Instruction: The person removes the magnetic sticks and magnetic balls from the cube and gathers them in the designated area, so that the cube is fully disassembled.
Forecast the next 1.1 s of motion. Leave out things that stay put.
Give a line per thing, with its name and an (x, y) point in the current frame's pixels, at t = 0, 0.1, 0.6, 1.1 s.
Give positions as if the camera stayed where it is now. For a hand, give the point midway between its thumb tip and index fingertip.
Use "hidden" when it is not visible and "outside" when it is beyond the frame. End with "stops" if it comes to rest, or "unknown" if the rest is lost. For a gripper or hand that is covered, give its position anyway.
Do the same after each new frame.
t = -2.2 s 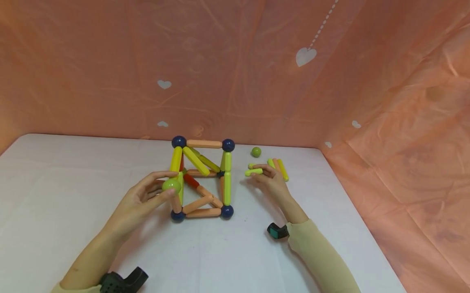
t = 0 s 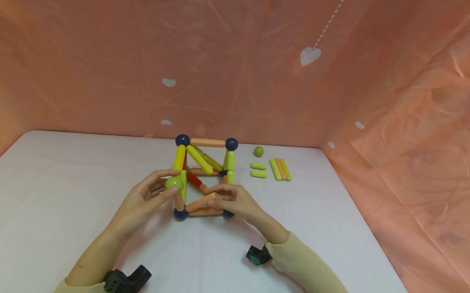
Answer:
right hand: (204, 197) (199, 200) (185, 207) (187, 203)

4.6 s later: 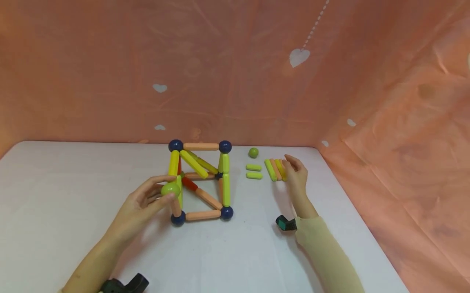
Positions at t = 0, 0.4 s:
right hand: (282, 159) (261, 154)

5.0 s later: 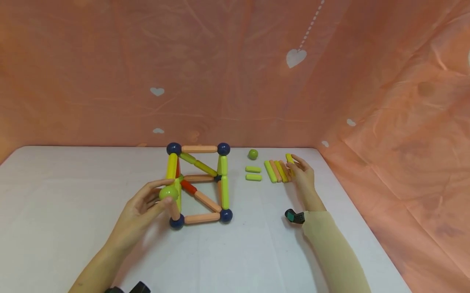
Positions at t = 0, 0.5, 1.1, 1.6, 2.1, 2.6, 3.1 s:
left hand: (168, 189) (168, 189) (169, 189) (169, 189) (170, 189) (169, 188) (155, 172)
right hand: (288, 159) (287, 164) (282, 162) (258, 166) (242, 167) (227, 173) (224, 180)

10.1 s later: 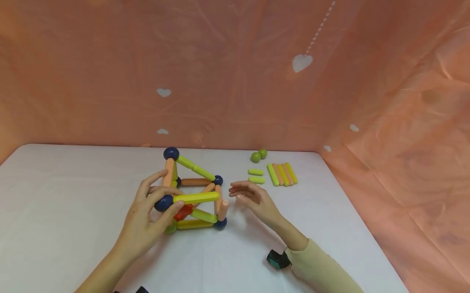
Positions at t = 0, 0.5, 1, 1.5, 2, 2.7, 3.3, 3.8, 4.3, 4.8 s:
long peach magnetic stick: (223, 210) (223, 210) (222, 206) (227, 201) (237, 191) (273, 173) (274, 175) (271, 174) stops
right hand: (230, 191) (213, 216) (212, 215) (215, 210) (227, 197) (266, 181) (272, 180) (273, 182) (265, 180) (228, 204)

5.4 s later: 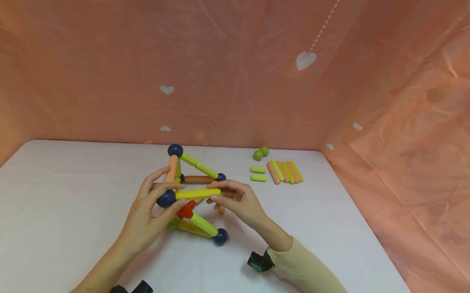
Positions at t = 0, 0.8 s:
long yellow magnetic stick: (198, 194) (222, 194)
right hand: (206, 194) (230, 195)

